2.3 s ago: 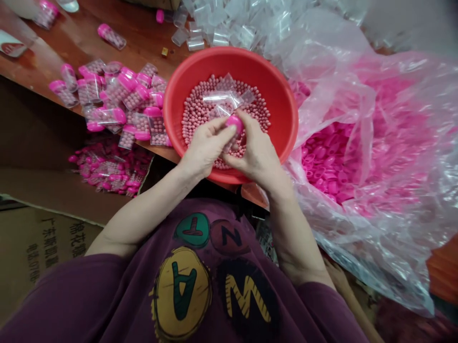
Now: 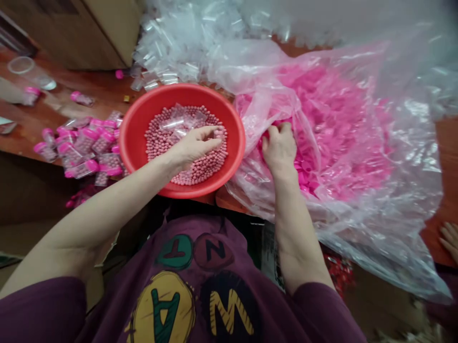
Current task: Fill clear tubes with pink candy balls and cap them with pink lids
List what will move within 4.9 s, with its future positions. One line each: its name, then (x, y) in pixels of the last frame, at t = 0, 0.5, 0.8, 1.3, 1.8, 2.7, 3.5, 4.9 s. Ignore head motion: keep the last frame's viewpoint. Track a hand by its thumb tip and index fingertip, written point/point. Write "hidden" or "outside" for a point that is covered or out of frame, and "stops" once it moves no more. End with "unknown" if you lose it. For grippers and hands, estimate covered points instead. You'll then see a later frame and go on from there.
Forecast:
clear plastic tube: (216, 136) (196, 158) (195, 162) (197, 164) (198, 162) (197, 162) (194, 166) (192, 161)
pink lid: hidden hidden hidden (245, 138) (202, 151) (205, 149) (203, 154) (196, 150)
left hand: (223, 142)/(225, 135) (192, 148)/(202, 142) (193, 148)/(200, 147) (201, 160)/(204, 151) (201, 158)/(205, 153) (195, 157)/(201, 152) (199, 155)/(203, 160) (200, 155)/(199, 150)
right hand: (266, 136)/(264, 133) (262, 139)/(263, 132) (262, 141)/(264, 132) (244, 143)/(245, 134) (204, 155)/(201, 147) (209, 156)/(201, 146) (209, 158)/(200, 152) (202, 152)/(196, 149)

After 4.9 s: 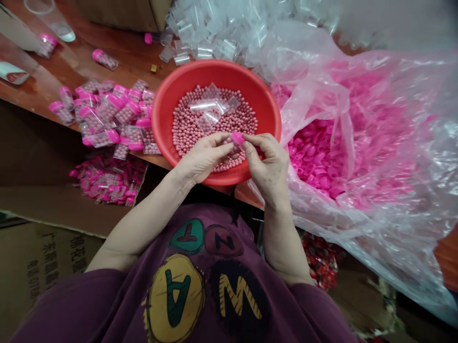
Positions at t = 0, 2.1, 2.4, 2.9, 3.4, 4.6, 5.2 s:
pink lid: (238, 138) (220, 139) (218, 142) (230, 137) (230, 141) (233, 137) hidden
right hand: (244, 142)/(236, 137) (213, 152)/(223, 140) (210, 158)/(220, 141) (217, 154)/(231, 126) (215, 154)/(229, 136) (216, 155)/(231, 132) (215, 147)/(219, 138)

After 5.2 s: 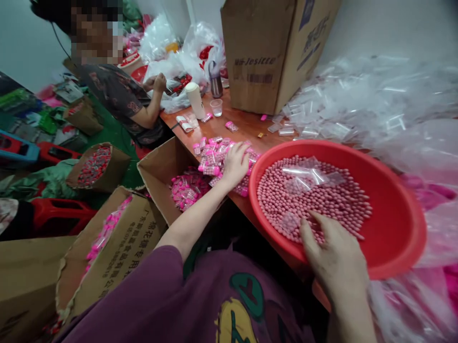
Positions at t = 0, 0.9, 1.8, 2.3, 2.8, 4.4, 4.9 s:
bunch of pink-capped candy tubes: (220, 159) (211, 151) (206, 151) (201, 147) (197, 143) (196, 190) (196, 190)
pink-capped candy tube: (232, 126) (232, 126) (232, 126) (229, 128) (212, 134) hidden hidden
left hand: (246, 154)/(251, 147) (218, 171)/(218, 164) (230, 154)/(225, 152) (252, 130)/(245, 125) (226, 143)/(222, 136) (202, 138)/(195, 137) (216, 129)/(209, 122)
right hand: (303, 219)/(306, 210) (301, 221)/(302, 214) (300, 223)/(302, 222) (297, 223)/(307, 223) (296, 228)/(306, 222) unknown

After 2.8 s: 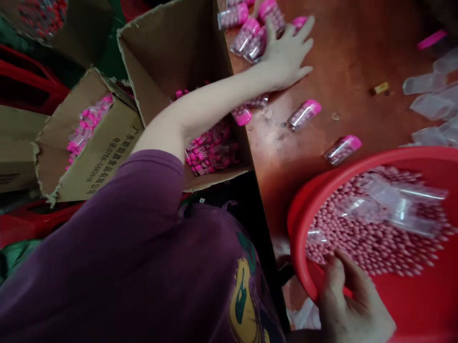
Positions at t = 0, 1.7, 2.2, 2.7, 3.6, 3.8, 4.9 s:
bunch of pink-capped candy tubes: (252, 38) (214, 139) stops
left hand: (308, 68)/(310, 42) (271, 26)/(255, 14) (314, 10)/outside (210, 125)/(206, 126) (330, 215)/(325, 212) (329, 229)/(326, 218) (371, 245)/(364, 232)

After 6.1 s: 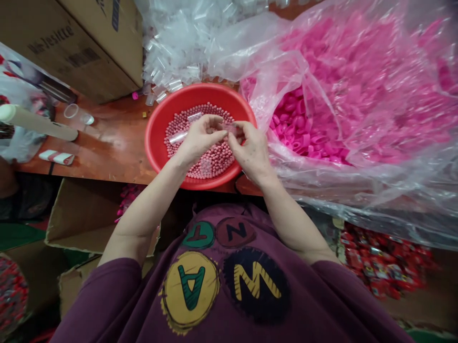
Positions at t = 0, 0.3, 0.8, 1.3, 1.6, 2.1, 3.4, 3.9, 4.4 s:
clear plastic tube: (228, 128) (221, 131) (216, 153) (236, 136) (229, 137) (214, 155) (209, 157) (205, 152) (206, 156)
pink lid: hidden hidden hidden hidden hidden hidden (221, 136) (206, 142) (206, 146)
left hand: (224, 135)/(226, 122) (224, 142)/(225, 120) (212, 157)/(215, 153) (234, 146)/(235, 142) (233, 142)/(235, 137) (212, 146)/(219, 146) (207, 146)/(212, 146) stops
right hand: (227, 133)/(225, 125) (227, 131)/(220, 125) (282, 120)/(272, 115) (275, 119)/(272, 120) (272, 125)/(270, 125) (271, 126)/(273, 119) (217, 143)/(215, 133) (208, 143)/(203, 139) (211, 148)/(201, 145)

